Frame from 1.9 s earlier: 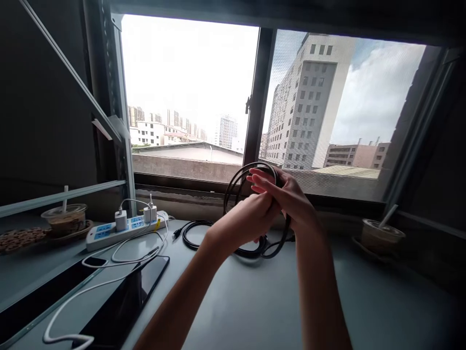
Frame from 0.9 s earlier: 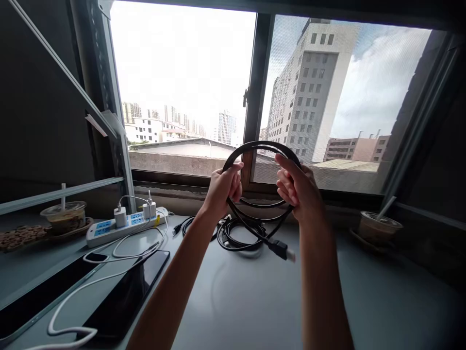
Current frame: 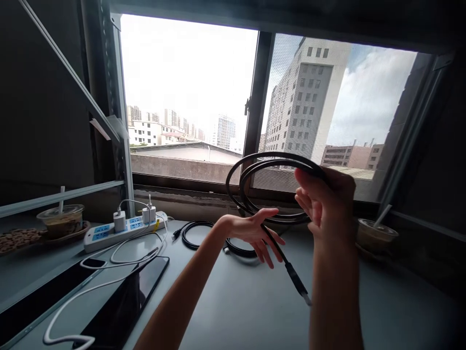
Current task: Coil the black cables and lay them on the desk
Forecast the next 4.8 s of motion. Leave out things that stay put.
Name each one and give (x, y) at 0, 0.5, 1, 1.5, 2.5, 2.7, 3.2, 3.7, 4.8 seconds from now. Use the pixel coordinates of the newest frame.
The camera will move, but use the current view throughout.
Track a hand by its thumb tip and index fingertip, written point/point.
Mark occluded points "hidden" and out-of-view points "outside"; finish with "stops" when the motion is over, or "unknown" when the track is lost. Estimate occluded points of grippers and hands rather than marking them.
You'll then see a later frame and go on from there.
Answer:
black HDMI cable: (275, 190) (280, 171) (251, 195) (252, 202) (264, 180) (263, 174) (268, 169) (268, 177) (250, 198)
left hand: (279, 210)/(285, 257) (271, 193)/(267, 186) (244, 197)/(240, 196) (249, 207)/(253, 208) (245, 162)/(227, 193) (234, 154)/(212, 186) (215, 155)/(218, 190) (216, 157)/(217, 187) (246, 193)/(242, 197)
right hand: (290, 170)/(308, 198) (317, 155)/(313, 177) (275, 179)/(277, 166) (257, 185)/(259, 172) (265, 177)/(263, 179) (267, 180)/(264, 178) (280, 158)/(266, 172) (259, 176)/(270, 172) (266, 196)/(264, 186)

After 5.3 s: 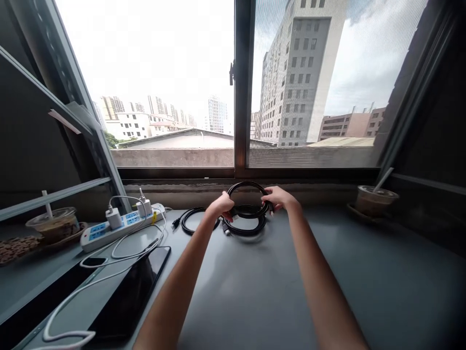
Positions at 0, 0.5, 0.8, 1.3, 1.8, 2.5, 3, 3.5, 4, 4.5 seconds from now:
black HDMI cable: (247, 200) (244, 217) (247, 220) (243, 223) stops
right hand: (262, 202)/(259, 196) (255, 210)/(257, 207) (256, 203)/(256, 200) (237, 210)/(238, 204) (235, 207)/(238, 203) (269, 204)/(269, 196) (281, 224)/(277, 222) (279, 225)/(276, 224) stops

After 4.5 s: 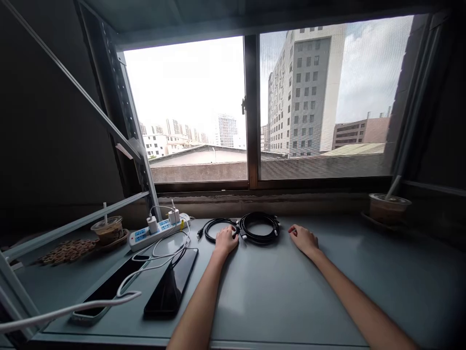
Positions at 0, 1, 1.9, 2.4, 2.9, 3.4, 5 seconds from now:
black HDMI cable: (219, 230) (229, 226) (251, 262) (233, 234) (248, 172) (256, 175) (243, 188)
left hand: (236, 235)/(235, 233) (234, 224)/(227, 231) (267, 238)/(249, 232) (252, 209)/(239, 193) (239, 160)/(243, 157) (239, 150)/(243, 152) (172, 167)/(190, 170)
right hand: (293, 233)/(291, 234) (293, 234)/(290, 233) (288, 227)/(285, 234) (260, 232)/(251, 231) (304, 136)/(284, 140) (323, 145)/(310, 141) (287, 173)/(282, 174)

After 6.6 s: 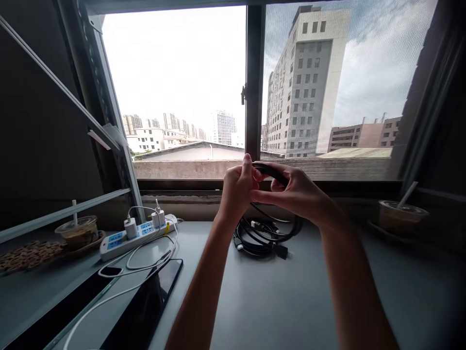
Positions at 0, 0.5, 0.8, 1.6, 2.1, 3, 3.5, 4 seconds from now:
black HDMI cable: (269, 202) (266, 200) (268, 185) (280, 170) (295, 162) (296, 174) (278, 167) (267, 161)
left hand: (249, 153)/(259, 181) (260, 186)/(251, 158) (240, 167)/(242, 181) (253, 173)/(250, 186) (266, 172)/(268, 192) (273, 192)/(275, 208) (273, 194)/(284, 207) (244, 164)/(249, 174)
right hand: (253, 197)/(248, 170) (272, 171)/(263, 153) (281, 164)/(275, 145) (290, 153)/(312, 178) (309, 143)/(315, 167) (302, 156)/(299, 145) (283, 158)/(281, 142) (272, 167)/(274, 164)

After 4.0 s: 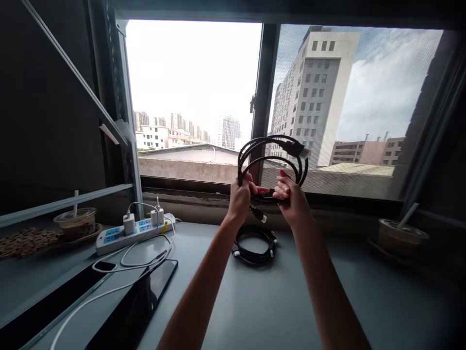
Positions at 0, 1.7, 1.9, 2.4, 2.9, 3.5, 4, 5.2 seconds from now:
black HDMI cable: (272, 169) (265, 184) (270, 184) (271, 195) (272, 193) (269, 201) (276, 180) (251, 190)
right hand: (277, 176)/(278, 173) (281, 164)/(282, 173) (285, 164)/(287, 171) (277, 174)/(276, 173) (285, 168)/(283, 173) (278, 172)/(279, 182) (299, 160)/(292, 173) (263, 176)/(266, 184)

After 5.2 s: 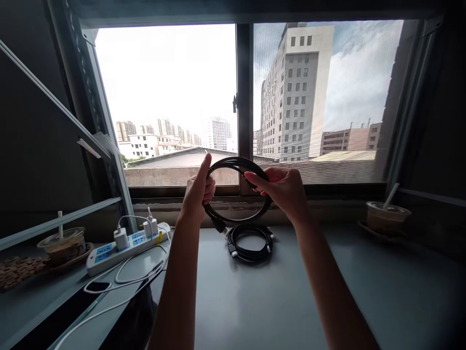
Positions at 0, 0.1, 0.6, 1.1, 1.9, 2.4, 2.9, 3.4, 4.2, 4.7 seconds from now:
black HDMI cable: (237, 191) (237, 191) (237, 194) (244, 190) (250, 220) (251, 237) stops
left hand: (213, 157)/(199, 187) (211, 159)/(201, 188) (217, 163)/(204, 187) (227, 161)/(220, 181) (238, 218)/(240, 218) (241, 230)/(236, 227) (250, 228)/(238, 219) (246, 230)/(238, 221) (221, 232)/(224, 242) (225, 241)/(221, 248)
right hand: (247, 176)/(252, 183) (246, 178)/(250, 185) (251, 173)/(248, 170) (255, 177)/(255, 154) (262, 211)/(261, 206) (265, 229)/(267, 228) (259, 224)/(263, 218) (257, 226)/(260, 223) (279, 238)/(278, 236) (275, 240)/(277, 240)

